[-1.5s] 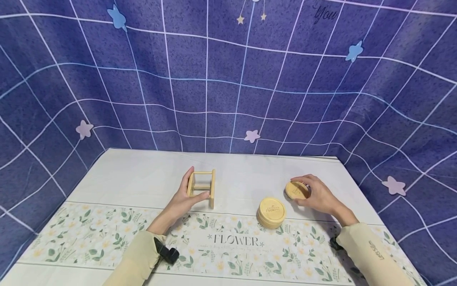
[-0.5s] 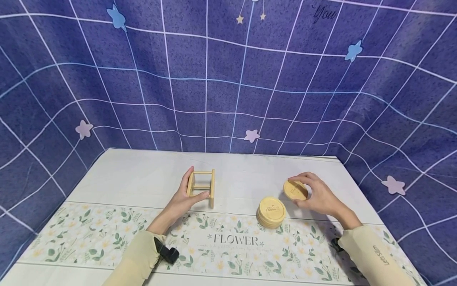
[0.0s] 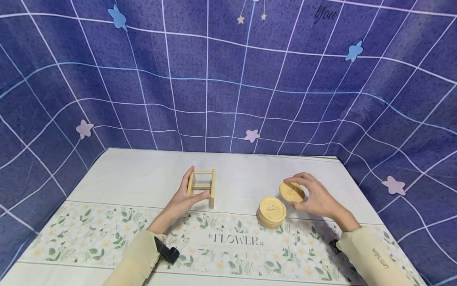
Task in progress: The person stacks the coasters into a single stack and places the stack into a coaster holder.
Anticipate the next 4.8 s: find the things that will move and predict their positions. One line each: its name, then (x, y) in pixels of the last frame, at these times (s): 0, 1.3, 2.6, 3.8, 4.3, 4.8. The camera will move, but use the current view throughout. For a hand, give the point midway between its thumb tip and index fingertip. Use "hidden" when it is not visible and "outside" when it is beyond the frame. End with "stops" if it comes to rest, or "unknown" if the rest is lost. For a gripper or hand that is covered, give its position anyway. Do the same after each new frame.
round bamboo coaster: (291, 191) (284, 199) (275, 206) stops
right hand: (283, 193) (276, 200) (266, 207) (264, 209) (265, 209) (269, 213)

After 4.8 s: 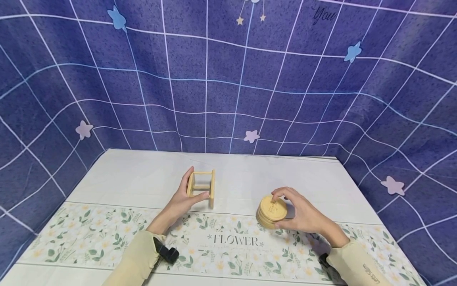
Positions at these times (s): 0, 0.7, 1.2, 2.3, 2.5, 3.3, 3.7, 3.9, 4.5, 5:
left hand: (194, 179) (193, 179) (194, 178) (236, 191) (243, 196) (264, 214) stops

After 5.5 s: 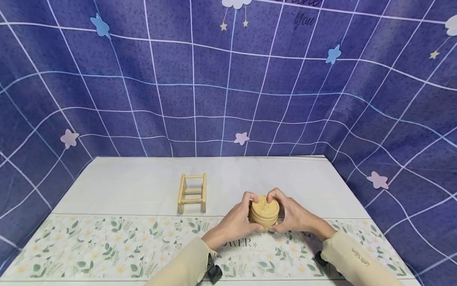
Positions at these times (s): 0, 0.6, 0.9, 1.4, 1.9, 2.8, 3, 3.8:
round bamboo coaster: (265, 207) (267, 205) (265, 203) (264, 199) (262, 197) (261, 193) (260, 192) (259, 189)
stack of round bamboo coasters: (264, 212) (265, 210) (264, 210) (263, 206) (262, 203) (260, 200) (259, 199) (259, 196)
left hand: (256, 214) (258, 209) (257, 208) (256, 208) (255, 204) (253, 205) (252, 203) (252, 198)
right hand: (266, 216) (265, 214) (265, 213) (263, 209) (262, 207) (260, 205) (260, 202) (261, 194)

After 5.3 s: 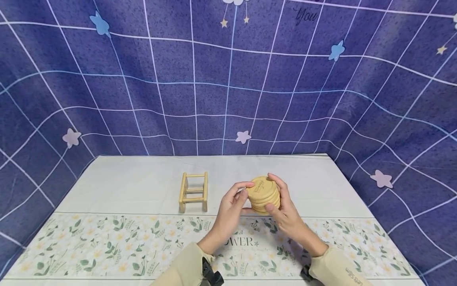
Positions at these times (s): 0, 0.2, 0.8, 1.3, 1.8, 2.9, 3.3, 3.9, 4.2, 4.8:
round bamboo coaster: (261, 188) (261, 190) (256, 190) (247, 186) (243, 185) (234, 183) (228, 183) (219, 182) (214, 183) (203, 183)
stack of round bamboo coasters: (264, 195) (264, 196) (260, 196) (253, 190) (249, 188) (240, 185) (235, 183) (226, 183) (222, 183) (211, 183)
left hand: (246, 186) (247, 187) (243, 189) (234, 186) (230, 185) (223, 183) (218, 184) (208, 184) (204, 185) (194, 185)
right hand: (263, 187) (262, 189) (254, 188) (248, 184) (240, 185) (230, 182) (225, 181) (216, 181) (211, 182) (199, 182)

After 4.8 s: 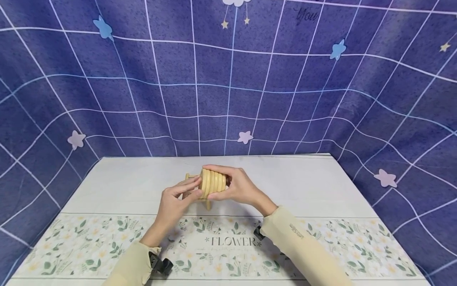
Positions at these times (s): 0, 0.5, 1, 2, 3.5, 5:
round bamboo coaster: (205, 184) (198, 182) (194, 182) (188, 182) (188, 184) (189, 186)
stack of round bamboo coasters: (214, 184) (207, 182) (202, 182) (196, 182) (196, 184) (196, 187)
left hand: (196, 186) (190, 184) (186, 184) (180, 185) stops
right hand: (201, 182) (194, 181) (190, 181) (185, 182) (185, 182) (189, 185)

